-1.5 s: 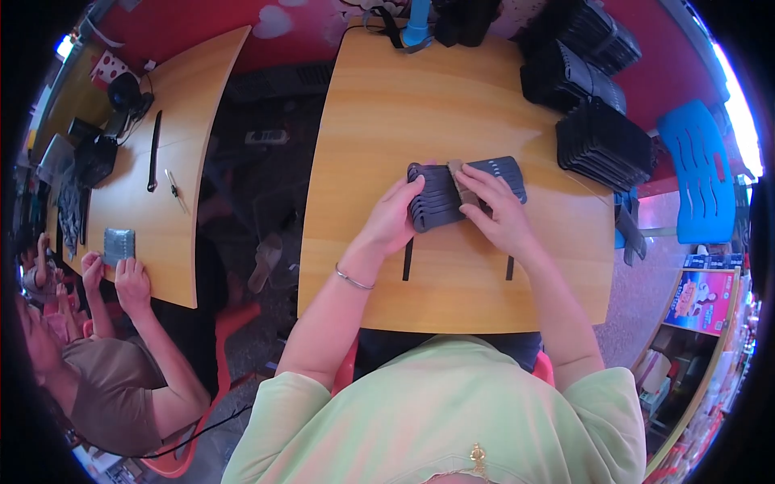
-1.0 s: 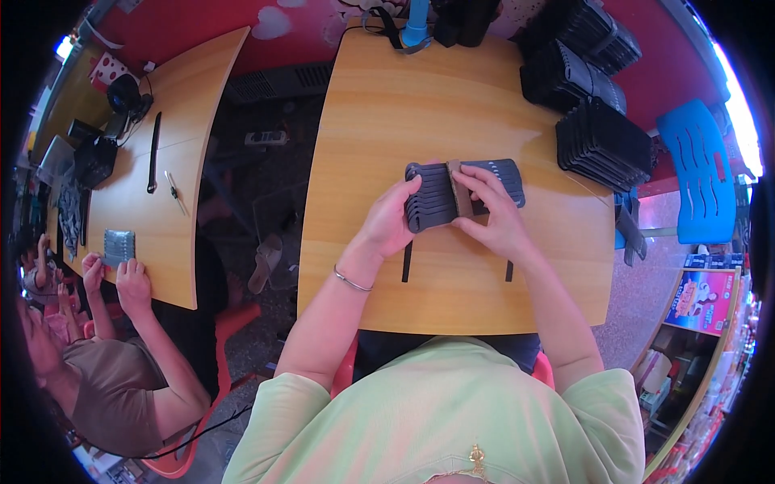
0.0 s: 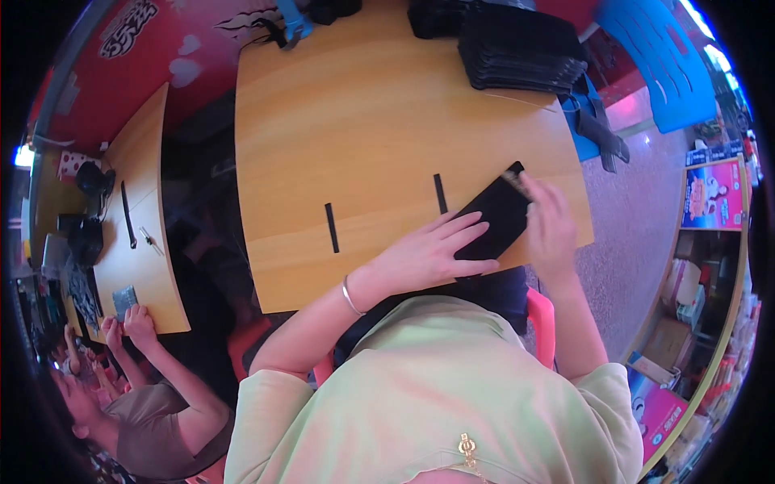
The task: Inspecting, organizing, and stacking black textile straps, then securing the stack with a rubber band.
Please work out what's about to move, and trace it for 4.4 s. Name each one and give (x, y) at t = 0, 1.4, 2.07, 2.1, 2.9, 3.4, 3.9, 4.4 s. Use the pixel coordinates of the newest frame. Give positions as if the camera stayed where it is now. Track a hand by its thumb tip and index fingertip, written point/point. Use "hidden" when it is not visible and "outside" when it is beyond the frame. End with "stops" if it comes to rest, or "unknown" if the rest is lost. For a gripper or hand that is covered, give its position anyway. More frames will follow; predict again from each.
black textile strap sheet: (487, 223) (478, 230) (478, 230) (478, 230) (477, 229) (479, 236) (487, 234) (491, 233)
small brown cardboard strip: (517, 184) (490, 228) (490, 229) (490, 229) (489, 227) (492, 234) (523, 192) (542, 32)
left hand: (463, 264)/(503, 259) (464, 254)/(465, 246) (465, 254)/(464, 247) (465, 255)/(464, 247) (463, 255)/(462, 209) (467, 279)/(469, 228) (463, 273)/(469, 232) (466, 271)/(468, 234)
right hand: (539, 201)/(534, 171) (505, 248)/(490, 198) (502, 258)/(486, 195) (502, 258)/(485, 196) (501, 260)/(480, 191) (495, 265)/(481, 198) (521, 227)/(514, 148) (559, 61)/outside

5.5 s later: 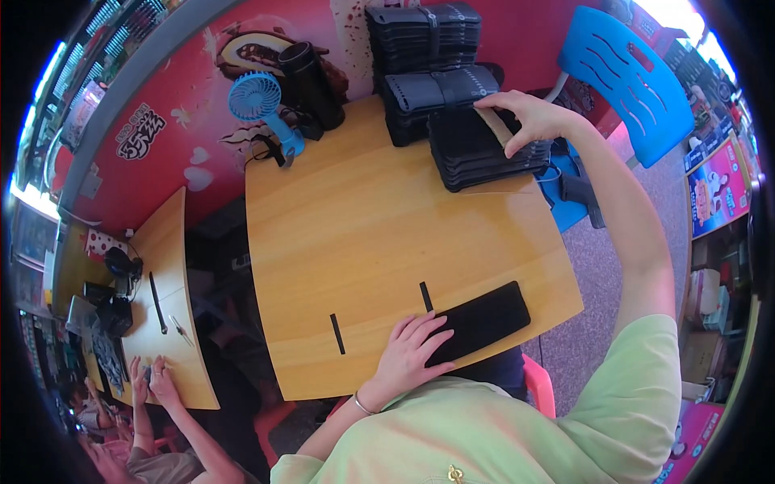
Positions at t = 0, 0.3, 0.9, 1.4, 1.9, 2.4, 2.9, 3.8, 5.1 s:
black textile strap sheet: (475, 323) (475, 323) (475, 322) (475, 322) (475, 322) (472, 324) (470, 328) (462, 313) (452, 299)
small brown cardboard strip: (495, 126) (496, 126) (496, 126) (495, 126) (495, 123) (441, 237) (382, 220) stops
right hand: (515, 151)/(483, 99) (516, 152)/(482, 99) (515, 152)/(481, 94) (514, 149)/(481, 94) (514, 149)/(481, 92) (465, 273)/(415, 214) (450, 286)/(433, 250) (510, 290)/(508, 282) (521, 151)/(524, 120)

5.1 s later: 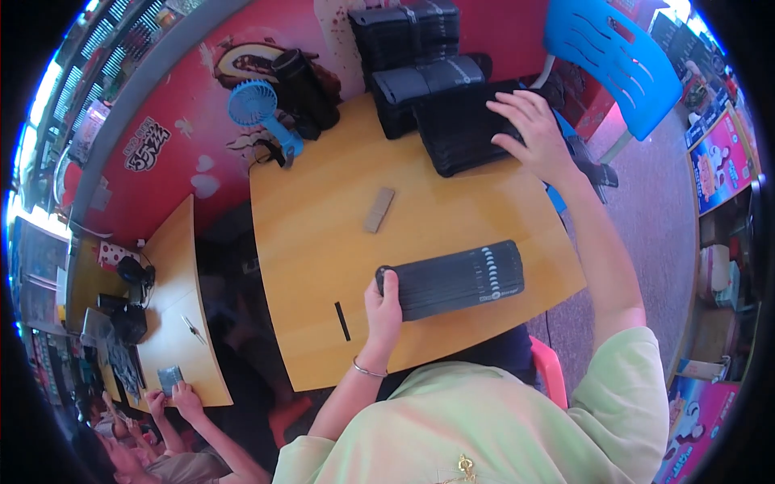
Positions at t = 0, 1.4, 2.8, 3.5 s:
black textile strap sheet: (451, 281) (470, 242) (462, 256) (463, 256)
black textile strap sheet: (475, 113) (514, 189) (462, 252) (463, 252)
left hand: (392, 266)/(396, 284) (422, 235)/(436, 236) (392, 249)/(407, 238) (391, 253)/(408, 246)
right hand: (504, 130)/(503, 100) (538, 173)/(531, 162) (536, 229)/(520, 232) (536, 227)/(521, 236)

